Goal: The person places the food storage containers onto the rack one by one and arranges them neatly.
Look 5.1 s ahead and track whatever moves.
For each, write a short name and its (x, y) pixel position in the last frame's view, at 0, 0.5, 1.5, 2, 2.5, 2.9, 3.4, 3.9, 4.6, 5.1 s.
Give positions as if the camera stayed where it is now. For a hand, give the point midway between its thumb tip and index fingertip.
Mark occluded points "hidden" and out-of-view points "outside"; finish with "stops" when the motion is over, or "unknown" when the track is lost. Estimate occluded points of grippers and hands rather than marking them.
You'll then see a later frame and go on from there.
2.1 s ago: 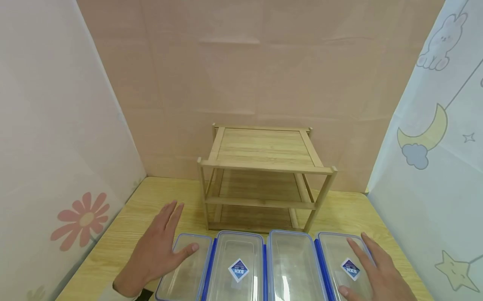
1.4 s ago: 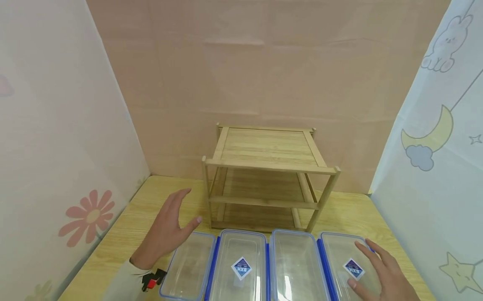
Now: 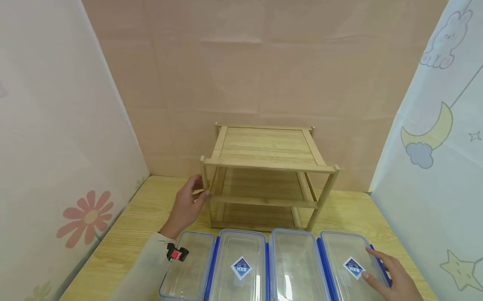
clear container with dark blue clips and diamond label: (352, 270) (353, 270) (354, 269) (357, 268) (364, 266) (368, 261) (372, 255) (374, 245) (367, 228) (352, 205)
right hand: (372, 265) (374, 267) (373, 261) (381, 261) (391, 259) (398, 256) (402, 244) (403, 230) (398, 207) (382, 183)

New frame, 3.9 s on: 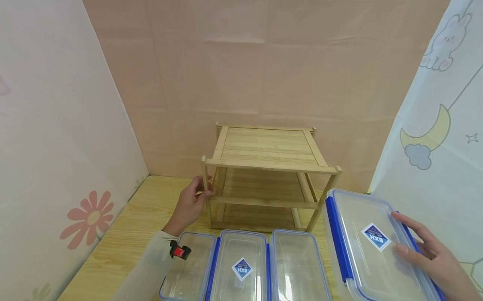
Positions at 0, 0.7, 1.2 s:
clear container with dark blue clips and diamond label: (375, 245) (368, 228) (354, 205)
right hand: (404, 230) (399, 207) (383, 184)

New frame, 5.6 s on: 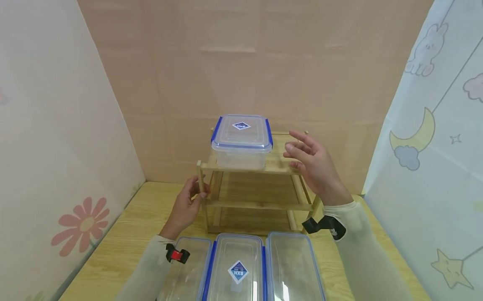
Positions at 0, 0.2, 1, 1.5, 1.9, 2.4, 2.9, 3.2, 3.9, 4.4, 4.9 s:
clear container with light blue rim: (293, 270) (293, 270) (293, 270) (293, 270) (293, 270) (293, 270) (293, 270) (291, 265) (295, 266) (299, 263) (300, 259)
right hand: (294, 139) (296, 147) (310, 191) (315, 218) (318, 234) (318, 252) (318, 260) (316, 261) (321, 261) (325, 256) (327, 249)

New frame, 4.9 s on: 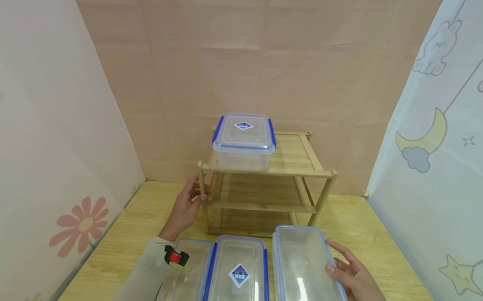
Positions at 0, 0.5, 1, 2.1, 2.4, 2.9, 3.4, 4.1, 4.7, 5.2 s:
clear container with light blue rim: (306, 268) (312, 264) (316, 256) (329, 229) (331, 211) (325, 179) (316, 153) (307, 141) stops
right hand: (334, 256) (339, 251) (349, 242) (367, 211) (370, 193) (363, 161) (349, 134) (334, 123) (330, 126) (329, 127)

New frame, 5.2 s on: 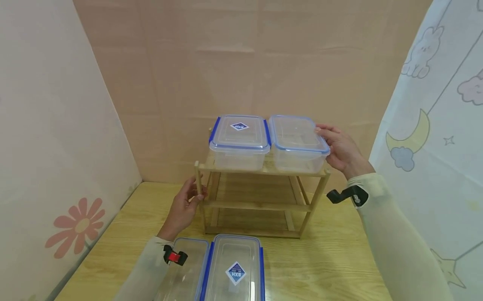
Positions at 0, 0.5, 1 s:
right hand: (321, 127) (325, 129) (336, 136)

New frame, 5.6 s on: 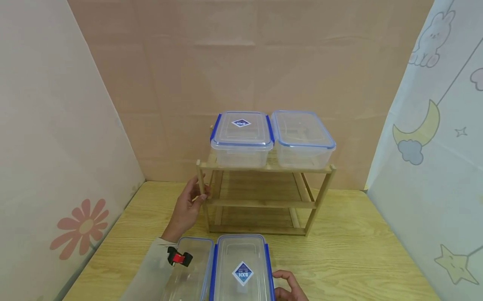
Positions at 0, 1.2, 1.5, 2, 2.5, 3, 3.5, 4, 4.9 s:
clear container with dark blue clips and diamond label: (242, 275) (245, 268) (245, 261) (246, 249) (243, 231) (240, 214) (239, 205) (238, 197) (236, 187)
right hand: (278, 297) (283, 286) (284, 276) (283, 260) (281, 242) (275, 224) (272, 212) (268, 208) (261, 198)

